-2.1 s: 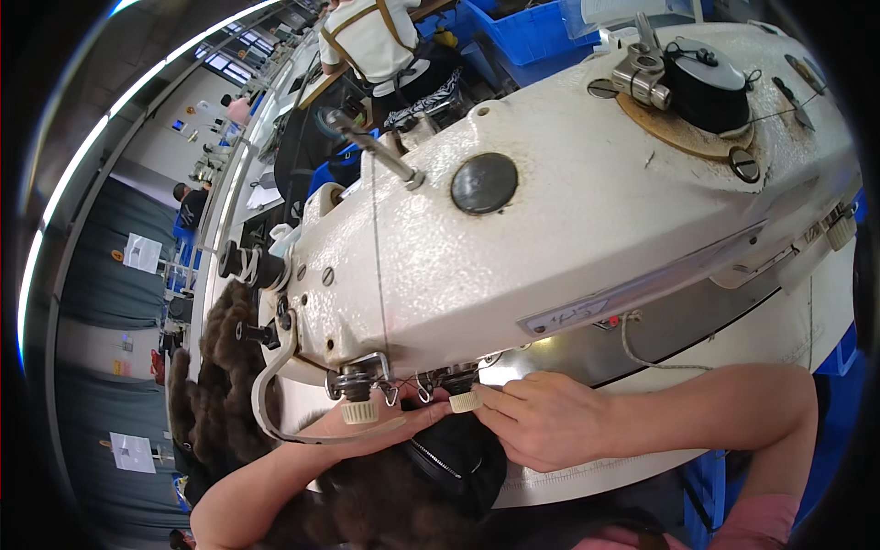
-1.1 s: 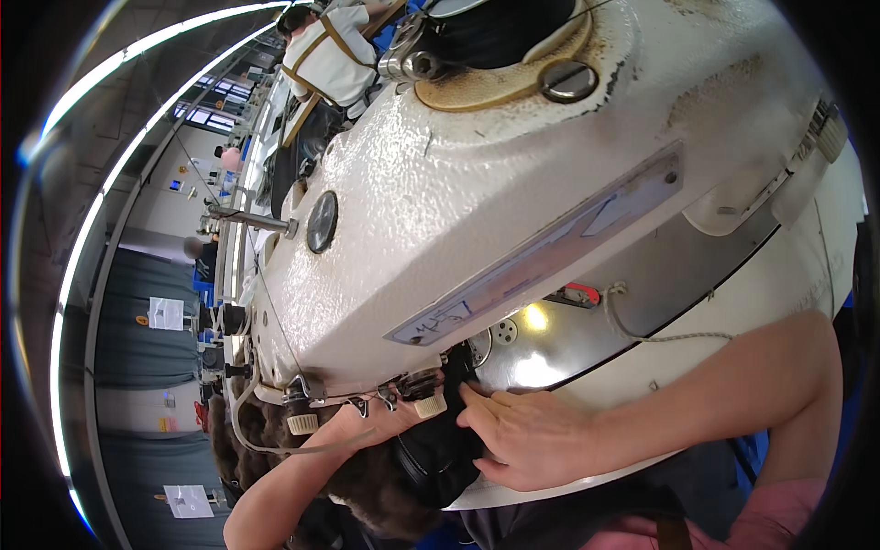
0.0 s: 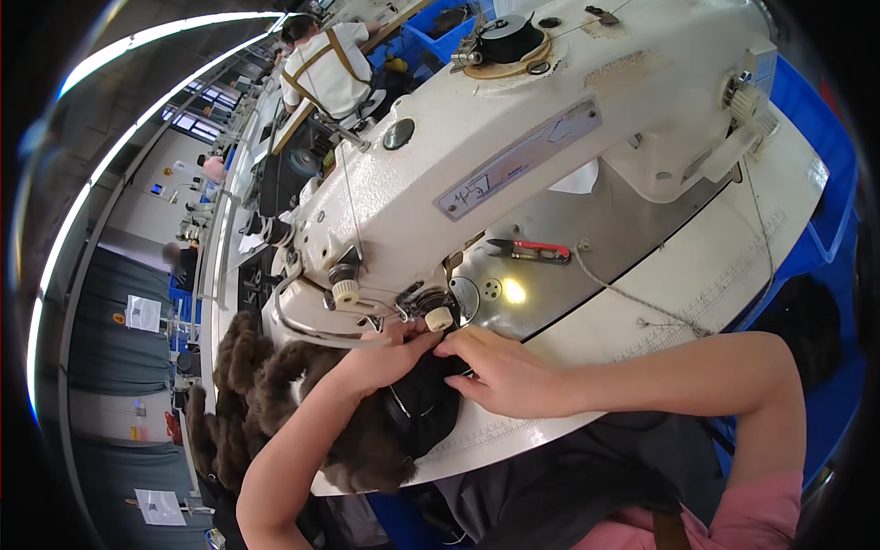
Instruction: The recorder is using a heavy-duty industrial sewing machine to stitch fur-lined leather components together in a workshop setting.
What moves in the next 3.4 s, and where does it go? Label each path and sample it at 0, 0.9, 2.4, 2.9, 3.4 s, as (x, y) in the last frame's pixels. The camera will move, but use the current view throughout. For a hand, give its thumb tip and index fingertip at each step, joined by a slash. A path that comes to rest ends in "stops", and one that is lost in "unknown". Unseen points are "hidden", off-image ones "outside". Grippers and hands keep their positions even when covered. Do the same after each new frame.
brown fur bag with black lining: (378, 417) (390, 407) (402, 429) (431, 444) (449, 452)
left hand: (440, 335)/(436, 339) (458, 329)/(450, 330) (452, 353)/(456, 348) (454, 371)/(481, 354) (455, 377)/(455, 367)
right hand: (456, 388)/(444, 351) (460, 385)/(467, 366) (470, 394)/(451, 358) (513, 349)/(491, 343) (523, 352)/(505, 346)

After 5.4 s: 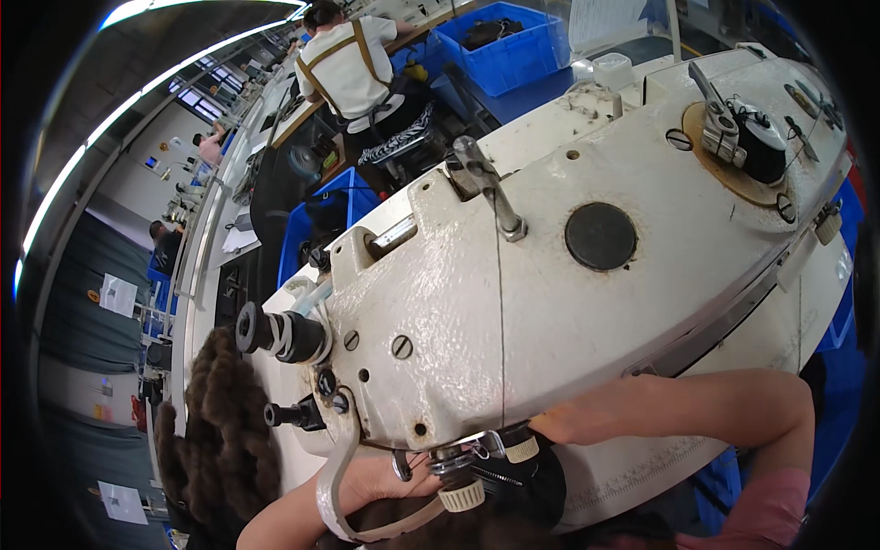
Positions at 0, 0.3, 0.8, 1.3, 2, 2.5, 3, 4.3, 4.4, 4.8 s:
brown fur bag with black lining: (481, 516) (473, 515) (486, 513) (474, 508) (475, 511) (496, 521) (496, 518) (496, 521) (497, 521) (511, 529)
left hand: (425, 442)/(451, 416) (392, 454)/(440, 453) (407, 416)/(460, 413) (446, 396)/(484, 403) (417, 419)/(468, 407) (442, 445)/(468, 413) (467, 473)/(492, 432) (470, 476)/(490, 445) (473, 472)/(490, 443) (464, 461)/(500, 436)
right hand: (544, 413)/(530, 401) (545, 412)/(527, 394) (551, 397)/(535, 379) (603, 388)/(607, 379) (540, 409)/(534, 395) (541, 399)/(528, 387) (559, 402)/(555, 399) (535, 393)/(530, 390) (534, 387)/(524, 382) (545, 400)/(525, 390)

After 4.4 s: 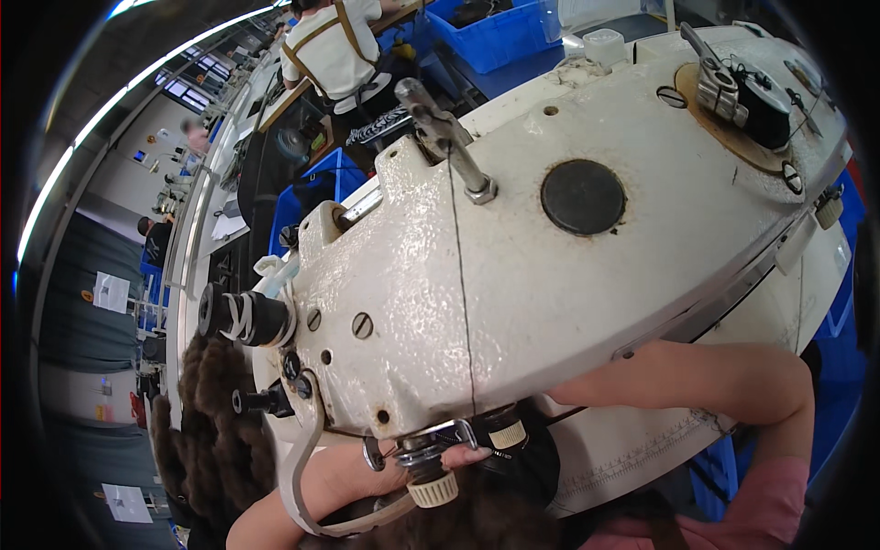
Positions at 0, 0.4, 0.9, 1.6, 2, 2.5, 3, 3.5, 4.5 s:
brown fur bag with black lining: (488, 506) (503, 514) (491, 511) (461, 488) (441, 476) (431, 529) outside outside outside
left hand: (463, 455)/(480, 425) (453, 443)/(488, 419) (457, 451)/(487, 406) (410, 422)/(426, 385) (386, 424)/(394, 395) (420, 495)/(416, 498) outside outside outside
right hand: (524, 367)/(514, 362) (535, 380)/(515, 369) (536, 392)/(532, 386) (540, 383)/(534, 374) (534, 371)/(532, 358) outside/(465, 442) outside/(447, 538) outside/(459, 543) outside/(443, 539)

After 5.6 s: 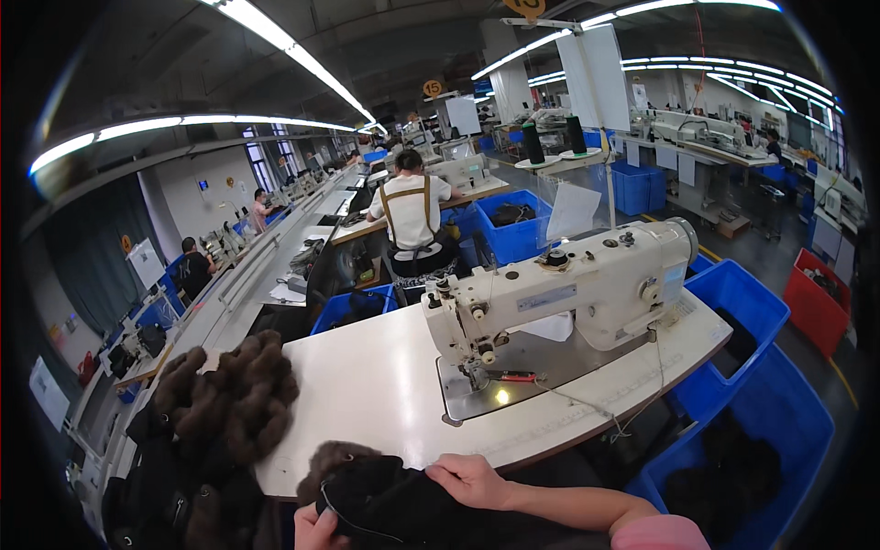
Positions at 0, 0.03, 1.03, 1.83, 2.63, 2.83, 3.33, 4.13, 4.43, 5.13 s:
brown fur bag with black lining: (378, 503) (380, 501) (401, 444) (382, 436) (357, 436) (362, 454) (372, 431) (363, 427) (360, 427) (356, 431)
left hand: (316, 505)/(333, 496) (324, 497)/(338, 492) (377, 433)/(341, 394) (372, 433)/(370, 412) (351, 448)/(344, 442) (334, 444)/(328, 448) (358, 416)/(344, 429) (377, 444)/(353, 438) (375, 443)/(354, 434) (366, 444)/(357, 432)
right hand: (427, 474)/(433, 476) (432, 469)/(439, 473) (502, 413)/(476, 411) (415, 422)/(417, 402) (373, 475)/(366, 440) (368, 478)/(370, 446) (380, 452)/(369, 430) (380, 426)/(357, 421) (380, 425)/(359, 420) (380, 435)/(366, 429)

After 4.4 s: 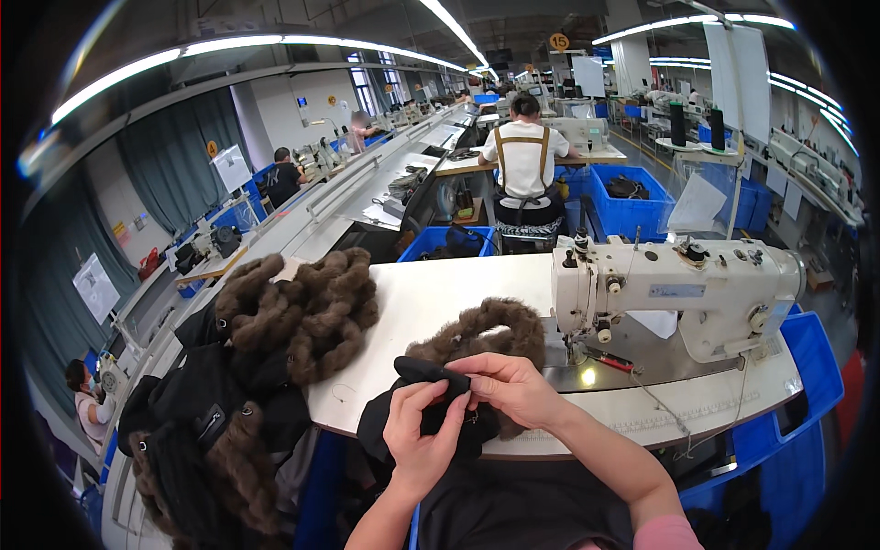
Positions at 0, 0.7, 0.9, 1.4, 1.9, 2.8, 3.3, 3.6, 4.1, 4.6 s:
brown fur bag with black lining: (451, 378) (446, 382) (445, 382) (443, 382) (445, 381) (445, 383) (446, 385) (454, 384) (464, 394) (470, 387)
left hand: (463, 399)/(445, 386) (452, 398)/(448, 383) (453, 398)/(445, 383) (445, 398)/(438, 380) (437, 400)/(430, 384) (449, 399)/(442, 381) (435, 408)/(431, 381) (436, 426)/(430, 401) (425, 400)/(443, 318) (423, 400)/(451, 357)
right hand: (473, 381)/(451, 369) (471, 391)/(457, 381) (469, 392)/(457, 383) (468, 392)/(459, 375) (475, 376)/(473, 365) (467, 380)/(462, 369) (447, 396)/(439, 383) (444, 391)/(433, 369) (450, 375)/(444, 367) (483, 454)/(490, 446)

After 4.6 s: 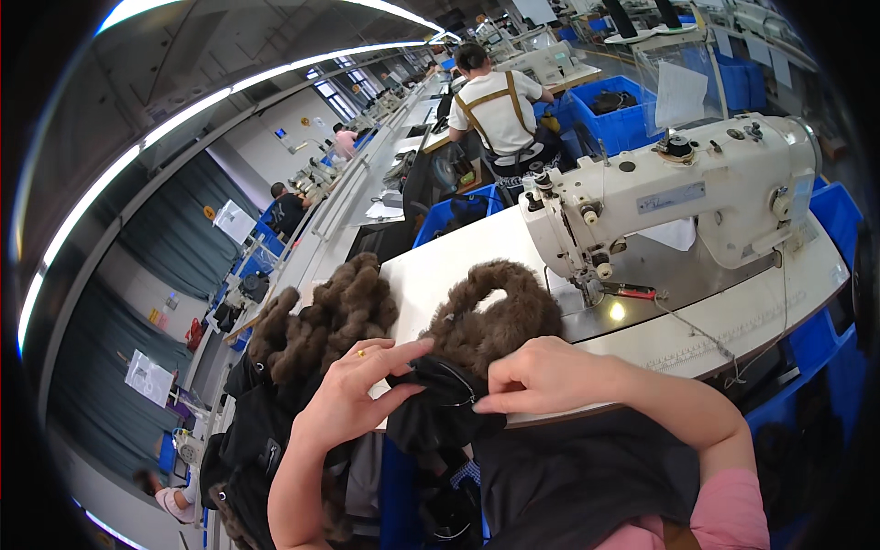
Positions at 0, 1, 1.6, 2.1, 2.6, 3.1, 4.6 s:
brown fur bag with black lining: (465, 366) (488, 364) (476, 366) (475, 369) (485, 370) (492, 365) (494, 370)
left hand: (422, 389)/(432, 343) (458, 399)/(431, 385) (410, 385)/(402, 384) (435, 387)/(442, 353) (428, 337)/(436, 346) (455, 355)/(441, 327) (454, 351)/(462, 338)
right hand: (495, 430)/(506, 418) (492, 393)/(490, 374) (465, 389)/(473, 372) (466, 377)/(475, 366) (501, 355)/(507, 347) (494, 362)/(499, 350) (513, 384)/(501, 368)

